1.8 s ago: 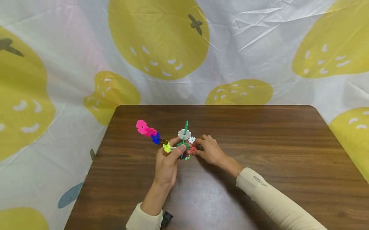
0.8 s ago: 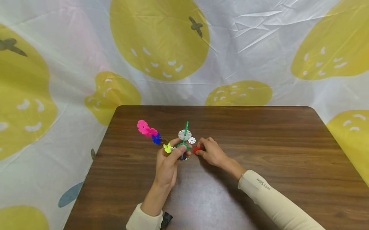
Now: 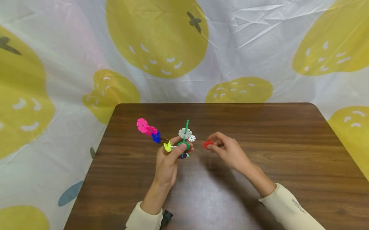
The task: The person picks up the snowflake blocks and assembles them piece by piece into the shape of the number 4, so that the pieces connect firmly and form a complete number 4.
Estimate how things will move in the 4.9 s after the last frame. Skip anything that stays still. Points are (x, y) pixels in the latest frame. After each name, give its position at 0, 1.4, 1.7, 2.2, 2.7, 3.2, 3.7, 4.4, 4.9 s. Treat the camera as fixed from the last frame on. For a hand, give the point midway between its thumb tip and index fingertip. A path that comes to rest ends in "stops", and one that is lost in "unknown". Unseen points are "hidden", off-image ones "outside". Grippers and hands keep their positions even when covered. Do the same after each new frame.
multicolored snowflake block assembly: (175, 145) (174, 150) (176, 151) (178, 152) (180, 153) (181, 152) (179, 151) (168, 147) (166, 147)
red snowflake block: (208, 144) (205, 144) (204, 144) (207, 146) (208, 147) (207, 147) (203, 146) (190, 142) (188, 142)
left hand: (189, 140) (189, 141) (190, 142) (194, 143) (195, 143) (195, 146) (193, 144) (180, 138) (178, 138)
right hand: (208, 143) (208, 140) (208, 139) (209, 142) (211, 142) (209, 143) (205, 142) (208, 127) (200, 136)

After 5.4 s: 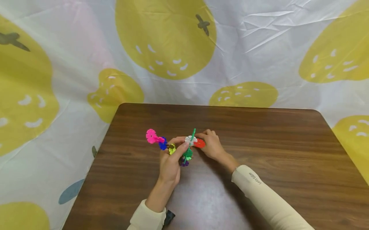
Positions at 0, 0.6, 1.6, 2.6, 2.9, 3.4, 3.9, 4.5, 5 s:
multicolored snowflake block assembly: (178, 148) (187, 148) (186, 147) (187, 147) (185, 148) (182, 149) (178, 150) stops
red snowflake block: (199, 143) (208, 143) (207, 142) (208, 142) (206, 144) (203, 145) (198, 144) stops
white snowflake block: (195, 140) hidden (224, 143) (219, 144) (215, 146) (212, 147) (207, 145) stops
left hand: (190, 140) (198, 140) (198, 139) (198, 139) (197, 140) (193, 141) (189, 141) stops
right hand: (196, 139) (203, 144) (225, 142) (220, 143) (215, 145) (212, 145) (212, 143) (217, 133) (210, 143)

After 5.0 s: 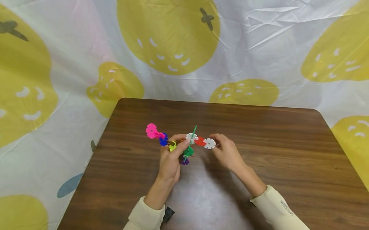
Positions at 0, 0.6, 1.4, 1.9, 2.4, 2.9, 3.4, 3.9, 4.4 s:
multicolored snowflake block assembly: (179, 146) (178, 145) (180, 146) (182, 146) (182, 146) (181, 146) (180, 147) (186, 149) (188, 150)
red snowflake block: (200, 141) (200, 140) (201, 141) (203, 142) (203, 142) (202, 142) (202, 143) (208, 147) (211, 149)
white snowflake block: (209, 144) (209, 142) (210, 144) (213, 145) (213, 145) (211, 145) (211, 146) (217, 150) (220, 152)
light green snowflake block: hidden hidden (194, 154) (199, 156) (197, 156) (200, 155) (219, 141) (221, 130) (214, 130)
left hand: (190, 138) (190, 136) (192, 138) (194, 138) (194, 138) (193, 138) (193, 139) (198, 142) (201, 143)
right hand: (210, 140) (189, 149) (195, 152) (199, 156) (197, 154) (200, 151) (217, 139) (222, 128) (216, 129)

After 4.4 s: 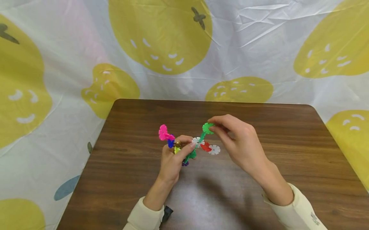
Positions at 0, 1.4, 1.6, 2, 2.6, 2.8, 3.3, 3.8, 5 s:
multicolored snowflake block assembly: (183, 149) (180, 146) (181, 146) (184, 147) (190, 140) (192, 140) (199, 136) (205, 135) (185, 135)
red snowflake block: (206, 147) (201, 145) (202, 145) (203, 149) (204, 151) (205, 151) (210, 148) (216, 146) (196, 145)
white snowflake block: (214, 149) (210, 148) (209, 148) (210, 152) (207, 155) (206, 154) (210, 151) (216, 149) (197, 147)
light green snowflake block: (208, 128) (203, 128) (203, 128) (208, 132) (217, 138) (219, 139) (229, 139) (238, 138) (215, 139)
left hand: (196, 141) (192, 139) (192, 140) (195, 141) (197, 137) (199, 135) (204, 136) (179, 127) (193, 138)
right hand: (210, 127) (215, 130) (212, 138) (210, 155) (207, 156) (206, 154) (210, 150) (216, 149) (203, 148)

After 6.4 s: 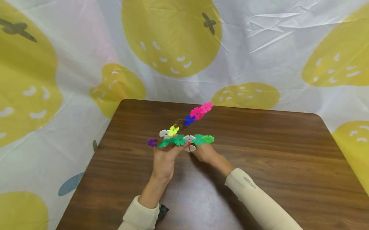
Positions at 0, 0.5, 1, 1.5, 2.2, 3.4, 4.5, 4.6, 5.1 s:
multicolored snowflake block assembly: (180, 135) (182, 135) (188, 136) (191, 136) (190, 136) (192, 140) (195, 144) stops
red snowflake block: (190, 145) (192, 145) (197, 146) (200, 144) (198, 142) (200, 149) (203, 153) stops
white snowflake block: (190, 148) (192, 148) (197, 149) (201, 146) hidden (201, 150) hidden hidden hidden
light green snowflake block: (209, 139) (211, 139) (216, 139) hidden hidden (220, 142) (222, 148) stops
orange snowflake block: hidden (211, 155) (234, 130) (207, 130) (199, 130) (203, 139) (207, 144) stops
left hand: (185, 138) (188, 138) (193, 138) (197, 137) (194, 135) (196, 140) (200, 144) stops
right hand: (190, 144) (211, 150) (234, 129) (210, 130) (202, 131) (215, 117) (214, 122) stops

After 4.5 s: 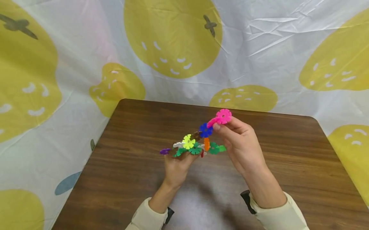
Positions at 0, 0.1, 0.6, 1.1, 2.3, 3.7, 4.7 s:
multicolored snowflake block assembly: (195, 144) (195, 144) (194, 145) (194, 143) (198, 143) (199, 152) (198, 152)
red snowflake block: (202, 153) (202, 153) (201, 154) (200, 152) (205, 156) (206, 163) (205, 164)
light green snowflake block: (221, 148) (221, 148) (220, 148) (221, 147) (220, 151) (224, 161) (224, 162)
orange snowflake block: (207, 144) (207, 144) (206, 145) (205, 143) (206, 140) (210, 151) (209, 152)
left hand: (199, 144) (199, 144) (199, 144) (198, 143) (204, 149) (204, 154) (203, 153)
right hand: (214, 123) (214, 123) (212, 122) (215, 118) (218, 124) (223, 138) (218, 140)

